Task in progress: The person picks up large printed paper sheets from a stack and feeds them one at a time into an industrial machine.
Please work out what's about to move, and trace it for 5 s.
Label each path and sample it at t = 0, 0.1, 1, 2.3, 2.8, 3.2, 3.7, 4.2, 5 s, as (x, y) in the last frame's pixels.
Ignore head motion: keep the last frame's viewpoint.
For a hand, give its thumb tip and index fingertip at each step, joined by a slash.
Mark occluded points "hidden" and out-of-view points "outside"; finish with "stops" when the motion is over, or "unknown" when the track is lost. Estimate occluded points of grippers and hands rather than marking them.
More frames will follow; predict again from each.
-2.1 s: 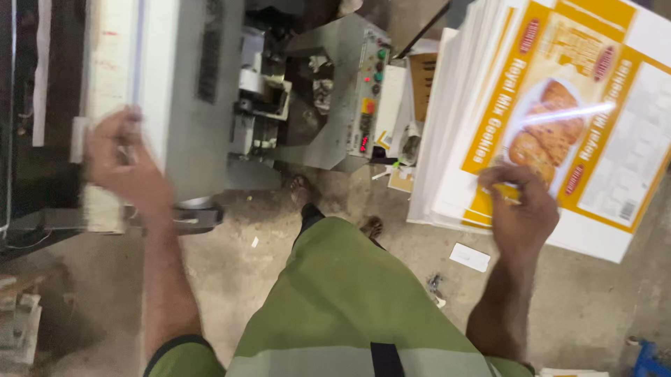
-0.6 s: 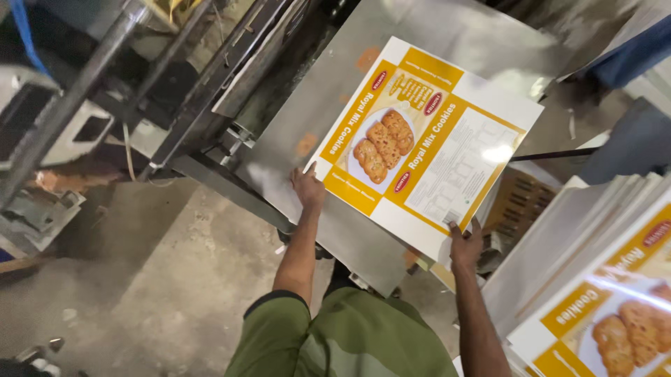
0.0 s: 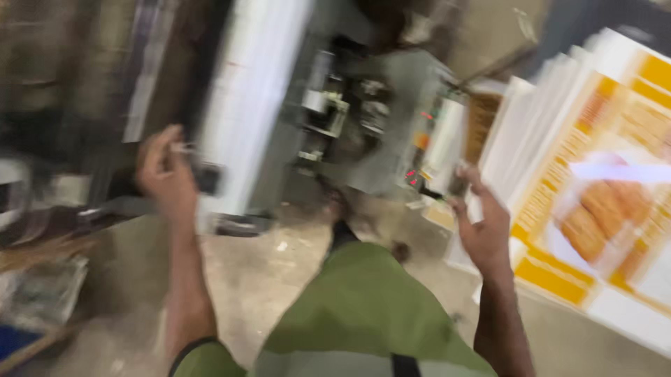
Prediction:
printed cookie box sheet: (619, 204) (619, 204) (644, 211) hidden hidden (252, 149) hidden hidden hidden
printed cookie box sheet: hidden hidden outside (651, 208) outside (613, 153) (356, 90) (279, 82) (279, 82)
printed cookie box sheet: hidden hidden hidden hidden hidden (637, 198) (637, 198) (637, 198) (647, 173)
left hand: (185, 151)/(188, 141) (219, 169)/(223, 157) (444, 187)/(438, 155) (304, 164)/(306, 154) (535, 232)/(531, 205) (419, 173)/(415, 141) (269, 161)/(262, 148) (224, 130)/(219, 120) (538, 212)/(535, 191)
right hand: (460, 208)/(476, 182) (552, 233)/(585, 221) (626, 344)/(660, 312) (601, 257)/(644, 259) (640, 294)/(664, 291) (600, 269)/(627, 248) (415, 169)/(426, 157) (401, 178)/(403, 157) (649, 310)/outside

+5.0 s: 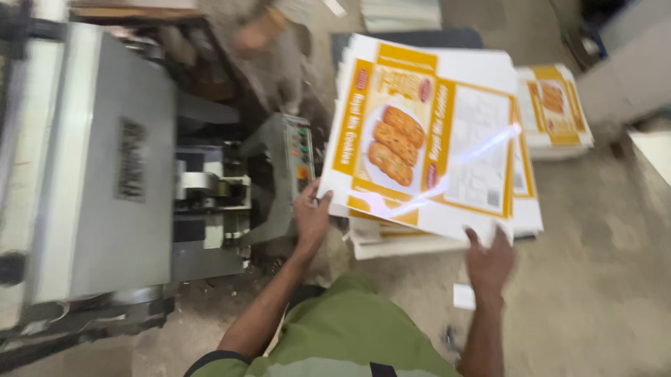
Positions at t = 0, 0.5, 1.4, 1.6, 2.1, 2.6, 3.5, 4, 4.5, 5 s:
printed cookie box sheet: (428, 141) (296, 126) (145, 181) (145, 181) (145, 181) (145, 181) hidden hidden hidden hidden
printed cookie box sheet: hidden (429, 147) (429, 147) (426, 132) (424, 141) (305, 108) (149, 149) stops
printed cookie box sheet: hidden hidden hidden hidden hidden (437, 146) (437, 146) (419, 132) (402, 132) (231, 134)
left hand: (332, 190)/(327, 177) (196, 208)/(186, 195) (67, 216)/(67, 211) (178, 192)/(178, 183) (336, 194)/(325, 173) (206, 187)/(193, 170) (103, 210)/(106, 210) (326, 186)/(311, 169) (288, 153)/(282, 131) (175, 213)/(167, 204)
right hand: (465, 233)/(492, 228) (354, 191)/(360, 185) (284, 195)/(288, 176) (407, 200)/(429, 187) (448, 231)/(468, 221) (376, 194)/(386, 175) (252, 182)/(257, 165) (411, 215)/(436, 202) (459, 227)/(483, 213) (291, 169)/(302, 153)

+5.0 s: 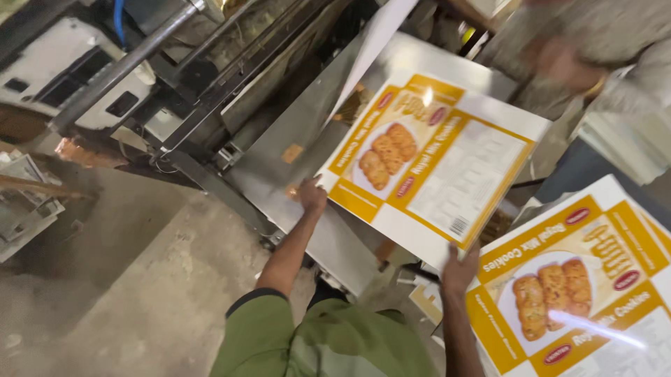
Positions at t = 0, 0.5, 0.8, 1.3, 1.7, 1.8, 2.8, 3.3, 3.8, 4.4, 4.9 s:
printed cookie box sheet: (430, 162) (386, 141) (351, 64) (351, 64) (351, 64) (351, 64) hidden hidden hidden hidden hidden
printed cookie box sheet: (577, 298) (577, 298) (577, 298) (618, 352) (625, 317) (617, 285) (347, 112) hidden hidden hidden hidden
printed cookie box sheet: hidden hidden hidden hidden (622, 326) (622, 326) (622, 326) (609, 304) (594, 297) (406, 145) (355, 107)
left hand: (322, 180)/(323, 167) (282, 167)/(280, 161) (302, 137)/(306, 131) (474, 301)/(476, 277) (510, 299)/(521, 259) (481, 269)/(492, 231) (265, 121)/(265, 119) (474, 270)/(477, 250) (493, 242)/(497, 222) (309, 163)/(309, 151) (292, 120)/(292, 114)
right hand: (458, 244)/(481, 239) (407, 221)/(413, 216) (491, 284)/(509, 270) (541, 374)/(564, 371) (577, 375)/(598, 370) (578, 373)/(599, 366) (447, 255)/(437, 244) outside outside (430, 220)/(443, 214) (459, 229)/(467, 216)

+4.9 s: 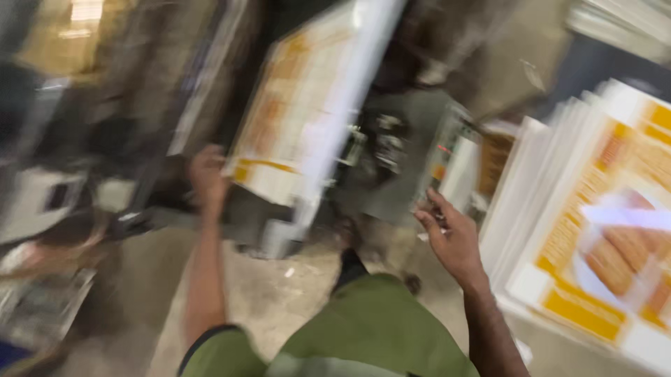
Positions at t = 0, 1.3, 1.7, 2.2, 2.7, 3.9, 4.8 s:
printed cookie box sheet: (619, 236) (469, 130) (352, 120) (291, 95) hidden hidden hidden
printed cookie box sheet: hidden (622, 220) (622, 220) (622, 220) (656, 218) (362, 114) hidden
printed cookie box sheet: hidden hidden hidden hidden hidden (585, 213) outside
left hand: (222, 154)/(220, 147) (337, 186)/(334, 165) (262, 182)/(257, 172) (228, 145)/(230, 134) (531, 255)/(529, 228) (273, 172)/(268, 162) (516, 252)/(506, 221)
right hand: (431, 216)/(437, 198) (534, 242)/(541, 226) (405, 201)/(415, 187) (460, 222)/(467, 200) (620, 325)/(656, 331) (412, 190)/(419, 182) (617, 320)/(653, 326)

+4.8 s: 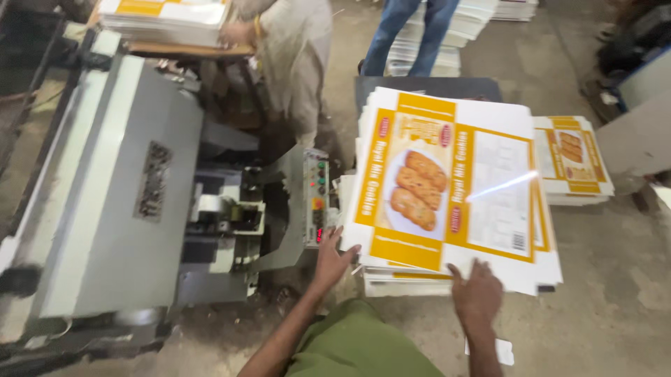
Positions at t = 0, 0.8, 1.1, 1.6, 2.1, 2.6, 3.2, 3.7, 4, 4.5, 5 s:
printed cookie box sheet: (442, 186) (288, 154) (235, 190) (166, 191) hidden hidden hidden hidden hidden hidden hidden
printed cookie box sheet: hidden (408, 198) (408, 198) (408, 198) (441, 160) (421, 181) (237, 174) (186, 175) stops
printed cookie box sheet: hidden hidden hidden hidden hidden hidden (359, 176) (359, 176) (419, 150) (462, 171) (339, 148)
left hand: (352, 243)/(336, 222) (206, 226)/(200, 211) (183, 263)/(176, 253) (124, 264)/(121, 264) (301, 226)/(294, 212) (326, 209)/(319, 190) (187, 248)/(181, 239) (150, 251)/(142, 250) (117, 217)/(117, 207) (371, 232)/(359, 215) (253, 195)/(244, 176)
right hand: (452, 265)/(479, 258) (372, 223)/(378, 206) (300, 233)/(310, 219) (249, 241)/(252, 230) (469, 252)/(496, 244) (490, 262)/(515, 256) (303, 212)/(313, 198) (257, 214)/(262, 204) (392, 206)/(410, 191) (469, 253)/(489, 249) (430, 226)/(437, 205)

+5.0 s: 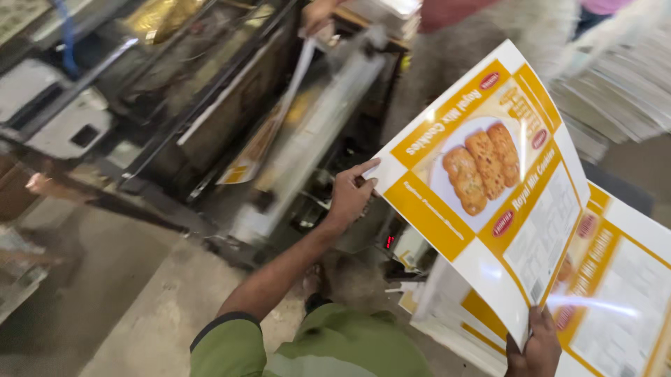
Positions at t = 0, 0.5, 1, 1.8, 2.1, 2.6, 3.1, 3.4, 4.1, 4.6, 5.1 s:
printed cookie box sheet: (498, 194) (342, 142) (296, 82) (296, 82) (296, 82) hidden hidden hidden hidden hidden hidden
printed cookie box sheet: (603, 298) (603, 298) (603, 298) (541, 246) (505, 192) (359, 147) (310, 91) hidden hidden hidden hidden
printed cookie box sheet: hidden hidden hidden hidden (559, 277) (559, 277) (559, 277) (559, 277) (532, 237) (398, 151) (350, 156)
left hand: (372, 183)/(374, 162) (268, 188)/(267, 179) (220, 137)/(223, 130) (466, 247)/(464, 226) (390, 175)/(394, 157) (276, 176)/(275, 166) (240, 148)/(238, 142) (286, 137)/(292, 129) (443, 205)/(445, 188) (296, 170)/(298, 160) (262, 170)/(260, 167)
right hand: (523, 313)/(542, 298) (380, 216)/(394, 209) (390, 197)/(400, 186) (571, 370)/outside (523, 333)/(542, 321) (386, 214)/(397, 207) (351, 179)/(352, 162) (481, 226)/(487, 215) (558, 349)/(588, 363) (421, 206)/(436, 199) (368, 188)/(375, 188)

